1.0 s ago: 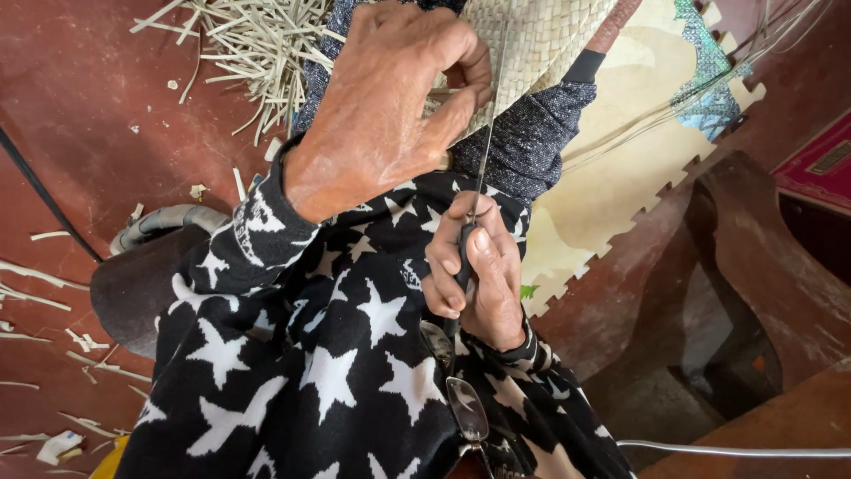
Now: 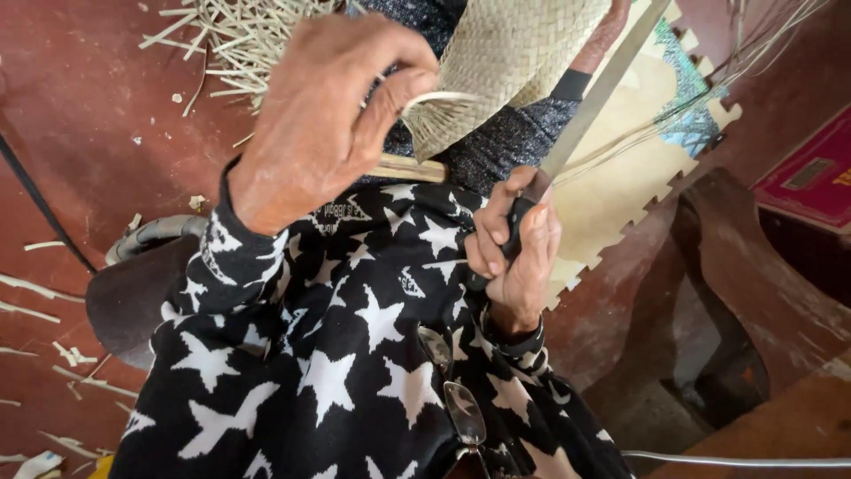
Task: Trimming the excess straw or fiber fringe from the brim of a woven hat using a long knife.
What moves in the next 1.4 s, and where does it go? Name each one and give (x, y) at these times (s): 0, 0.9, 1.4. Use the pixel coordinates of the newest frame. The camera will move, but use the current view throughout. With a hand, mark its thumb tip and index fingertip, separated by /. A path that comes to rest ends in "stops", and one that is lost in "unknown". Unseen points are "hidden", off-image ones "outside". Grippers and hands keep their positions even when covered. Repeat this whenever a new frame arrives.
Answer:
long knife with black handle: (570, 137) (607, 67) (739, 85)
woven straw hat: (503, 56) (544, 50) (593, 0)
left hand: (439, 72)/(423, 78) (634, 6)/(576, 53) (613, 60)/(566, 90)
right hand: (541, 208)/(510, 190) (534, 162)/(525, 136) (672, 167)/(624, 111)

